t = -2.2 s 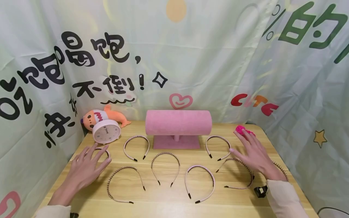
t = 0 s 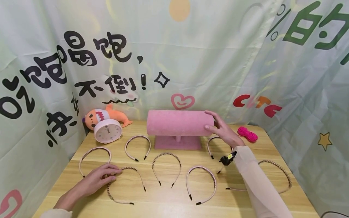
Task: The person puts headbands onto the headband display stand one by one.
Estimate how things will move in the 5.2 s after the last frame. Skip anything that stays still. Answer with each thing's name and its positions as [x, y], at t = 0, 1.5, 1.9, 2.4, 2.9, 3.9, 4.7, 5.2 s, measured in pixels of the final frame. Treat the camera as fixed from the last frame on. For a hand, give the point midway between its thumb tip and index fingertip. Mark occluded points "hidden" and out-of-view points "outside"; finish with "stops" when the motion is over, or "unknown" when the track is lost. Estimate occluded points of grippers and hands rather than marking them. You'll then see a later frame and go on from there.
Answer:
beige toothed headband: [125, 185] [121, 182] [121, 178] [124, 170] [132, 144] [143, 121] [150, 122] [152, 123]
left hand: [121, 176] [116, 170] [116, 165] [119, 160] [126, 137] [145, 113] [154, 110] [157, 112]

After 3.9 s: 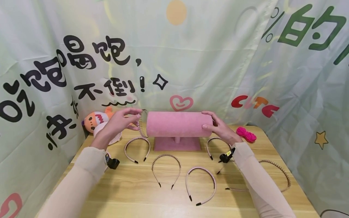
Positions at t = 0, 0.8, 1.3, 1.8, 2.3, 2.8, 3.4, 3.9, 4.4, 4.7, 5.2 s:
beige toothed headband: [142, 123] [149, 123] [151, 124] [152, 124] [154, 124] [163, 125] [171, 125] [175, 125] [175, 125] [178, 125] [180, 125]
left hand: [144, 114] [153, 112] [156, 114] [154, 115] [157, 116] [166, 117] [174, 116] [179, 115] [180, 118] [183, 116] [185, 116]

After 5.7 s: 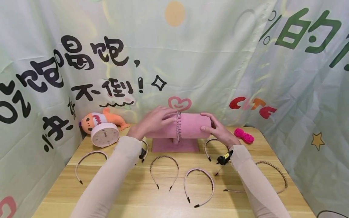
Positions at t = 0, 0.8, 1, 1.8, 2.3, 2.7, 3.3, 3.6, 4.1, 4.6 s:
light pink toothed headband: [92, 165] [92, 165] [92, 165] [92, 165] [90, 165] [90, 166] [89, 166] [90, 169] [89, 175] [90, 178]
left hand: [180, 115] [128, 115] [118, 120] [88, 147] [90, 157] [91, 159] [92, 159] [90, 160] [87, 162] [86, 168]

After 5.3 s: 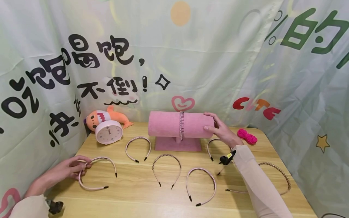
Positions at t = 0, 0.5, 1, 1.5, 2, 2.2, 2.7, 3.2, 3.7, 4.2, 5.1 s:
light pink toothed headband: [97, 173] [97, 171] [99, 167] [106, 154] [121, 139] [127, 133] [140, 127] [148, 124] [151, 123] [152, 123] [160, 123]
left hand: [90, 166] [88, 164] [90, 156] [99, 143] [116, 131] [124, 125] [141, 119] [150, 115] [154, 112] [154, 115] [163, 117]

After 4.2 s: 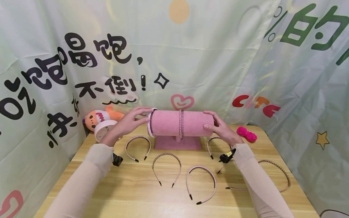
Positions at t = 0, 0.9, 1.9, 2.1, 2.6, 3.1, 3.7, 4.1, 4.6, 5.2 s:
light pink toothed headband: [151, 122] [159, 123] [174, 124] [175, 124] stops
left hand: [154, 114] [162, 116] [177, 115] [180, 115] [181, 114] [168, 113] [142, 119] [136, 132] [136, 142] [137, 144]

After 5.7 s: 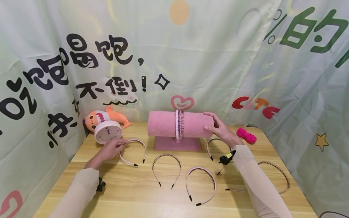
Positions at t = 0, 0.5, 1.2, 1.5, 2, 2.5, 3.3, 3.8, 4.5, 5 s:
light pink toothed headband: [133, 152] [130, 154] [127, 156] [127, 155] [126, 154] [125, 150] [135, 130] [144, 127] [149, 123] [150, 124]
left hand: [129, 145] [126, 146] [121, 149] [120, 149] [118, 147] [120, 139] [134, 120] [146, 116] [152, 112] [154, 111]

